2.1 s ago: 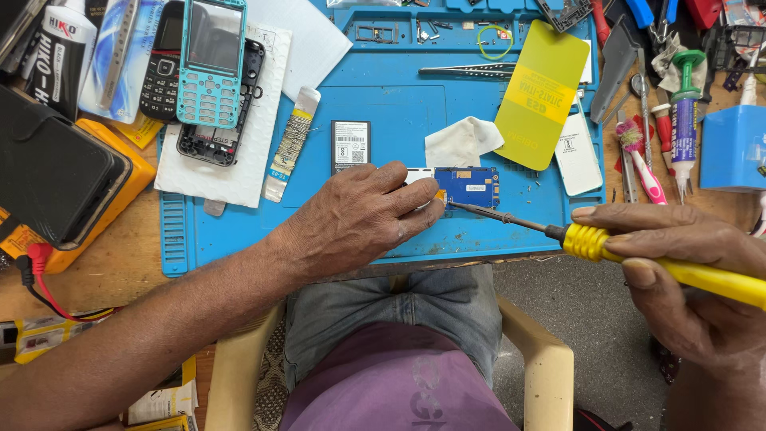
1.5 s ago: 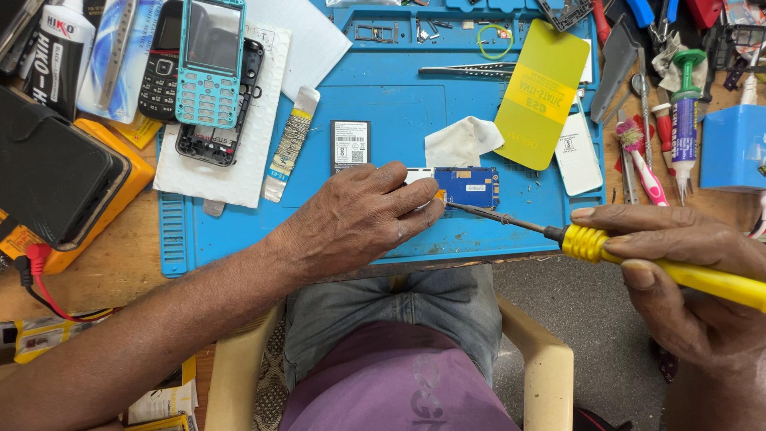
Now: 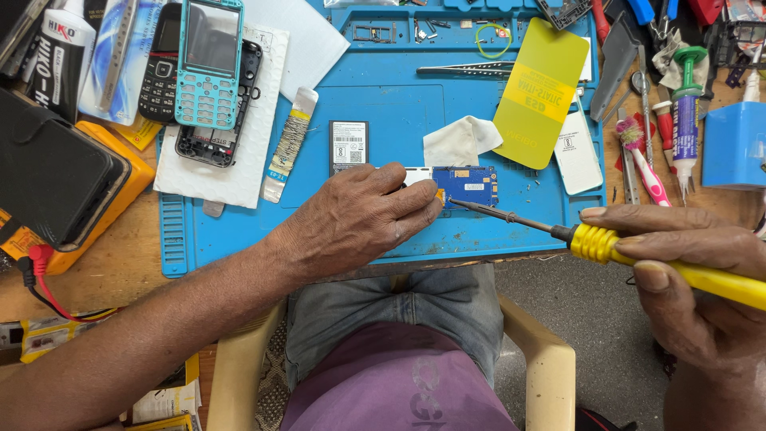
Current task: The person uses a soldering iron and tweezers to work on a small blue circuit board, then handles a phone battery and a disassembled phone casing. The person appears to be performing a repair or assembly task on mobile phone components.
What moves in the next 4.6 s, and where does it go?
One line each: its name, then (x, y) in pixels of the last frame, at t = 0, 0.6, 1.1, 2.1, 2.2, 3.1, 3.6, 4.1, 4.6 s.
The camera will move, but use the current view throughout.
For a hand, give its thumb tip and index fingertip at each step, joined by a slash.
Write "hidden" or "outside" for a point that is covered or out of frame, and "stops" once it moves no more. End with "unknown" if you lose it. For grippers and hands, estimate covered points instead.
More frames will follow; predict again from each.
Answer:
yellow-handled soldering iron: (612, 248) (602, 246) (608, 247) (604, 246) (605, 246) (603, 250) (617, 254) (616, 256) (546, 220)
right hand: (642, 259)/(644, 234) (625, 251)/(625, 234) (637, 257)/(638, 237) (627, 253)/(627, 236) (630, 253)/(629, 236) (630, 256)/(628, 237) (650, 268)/(648, 249) (641, 274)/(642, 243) (506, 259)/(519, 260)

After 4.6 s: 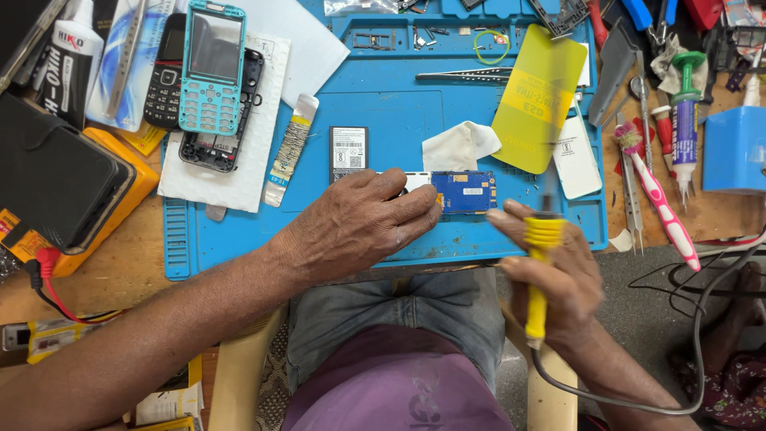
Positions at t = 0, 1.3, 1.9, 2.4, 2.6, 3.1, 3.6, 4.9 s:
yellow-handled soldering iron: (545, 221) (516, 201) (506, 204) (658, 238) (651, 254) (595, 266) (586, 261) (596, 256)
right hand: (505, 261)/(517, 262) (486, 238)/(501, 233) (477, 246)/(496, 238) (680, 271)/(697, 246) (673, 272)/(685, 243) (590, 259)/(600, 244) (579, 249)/(584, 237) (590, 246)/(598, 238)

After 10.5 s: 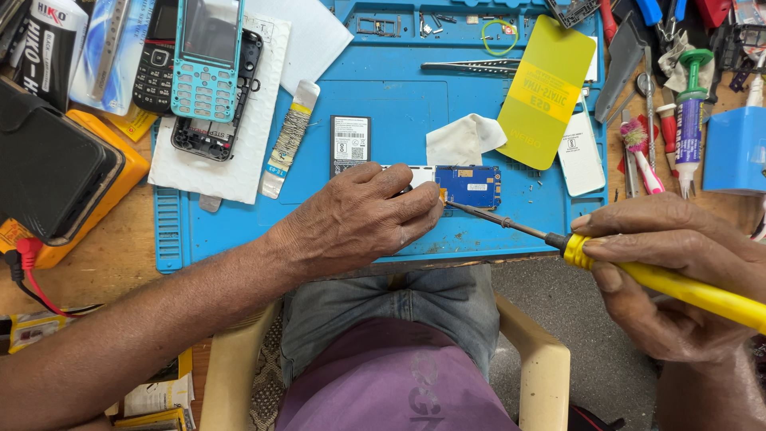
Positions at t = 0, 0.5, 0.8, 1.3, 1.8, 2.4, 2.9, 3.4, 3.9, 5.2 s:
yellow-handled soldering iron: (602, 259) (601, 254) (606, 254) (602, 255) (607, 247) (610, 248) (640, 252) (650, 264) (665, 271) outside
left hand: (406, 229)/(431, 203) (404, 227)/(432, 202) (405, 228)/(434, 200) (405, 227)/(433, 202) (405, 227)/(432, 202) (405, 228)/(432, 201) (408, 229)/(433, 201) (424, 226)/(438, 199) (435, 219)/(438, 207) (425, 232)/(451, 206)
right hand: (592, 245)/(605, 238) (594, 242)/(601, 233) (601, 244)/(608, 234) (596, 240)/(604, 234) (607, 236)/(609, 227) (604, 238)/(611, 225) (668, 252)/(668, 243) (682, 279)/(679, 261) (691, 297)/(678, 277) outside

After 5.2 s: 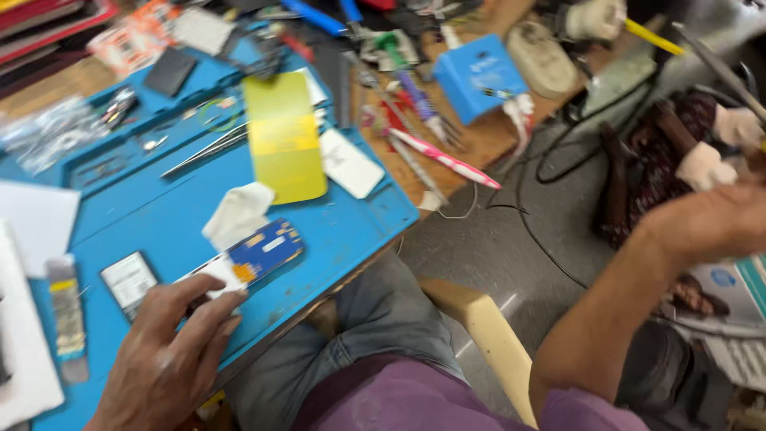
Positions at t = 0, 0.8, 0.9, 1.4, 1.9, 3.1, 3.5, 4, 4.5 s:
yellow-handled soldering iron: (752, 114) (650, 12) (650, 12) hidden hidden hidden hidden hidden hidden
long silver tweezers: (416, 169) (416, 169) (416, 169) (418, 141) (454, 205) (358, 268) (362, 264) stops
left hand: (240, 321)/(240, 289) (217, 312)/(205, 290) (209, 305)/(205, 283) (211, 322)/(193, 311) (226, 309)/(214, 302) (219, 306)/(216, 302) (214, 315)/(214, 308) (215, 304)/(219, 293) (226, 296)/(223, 295)
right hand: outside/(744, 182) (574, 104)/(598, 97) (507, 143)/(510, 132) (443, 179)/(437, 152) (427, 233)/(426, 218) (285, 288)/(277, 276) stops

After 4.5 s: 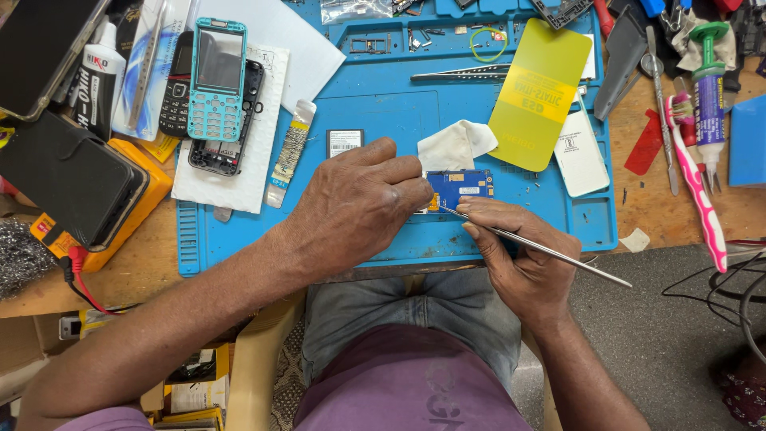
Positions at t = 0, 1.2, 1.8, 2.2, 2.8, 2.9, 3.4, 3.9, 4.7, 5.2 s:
long silver tweezers: (536, 245) (533, 247) (533, 248) (534, 247) (533, 247) (532, 247) (530, 248) (561, 229) (542, 257) (529, 261)
left hand: (418, 202)/(414, 199) (427, 206)/(425, 200) (426, 207)/(421, 200) (425, 207)/(418, 202) (425, 207)/(418, 203) (425, 208)/(419, 203) (425, 229)/(425, 222) (403, 201)/(395, 198) (409, 220)/(417, 161) (416, 219)/(427, 166)
right hand: (468, 226)/(471, 215) (465, 226)/(469, 215) (466, 225)/(469, 216) (466, 226)/(468, 216) (465, 225)/(468, 216) (463, 226)/(467, 217) (463, 225)/(466, 216) (485, 219)/(492, 206) (472, 232)/(481, 219) (463, 232)/(468, 221)

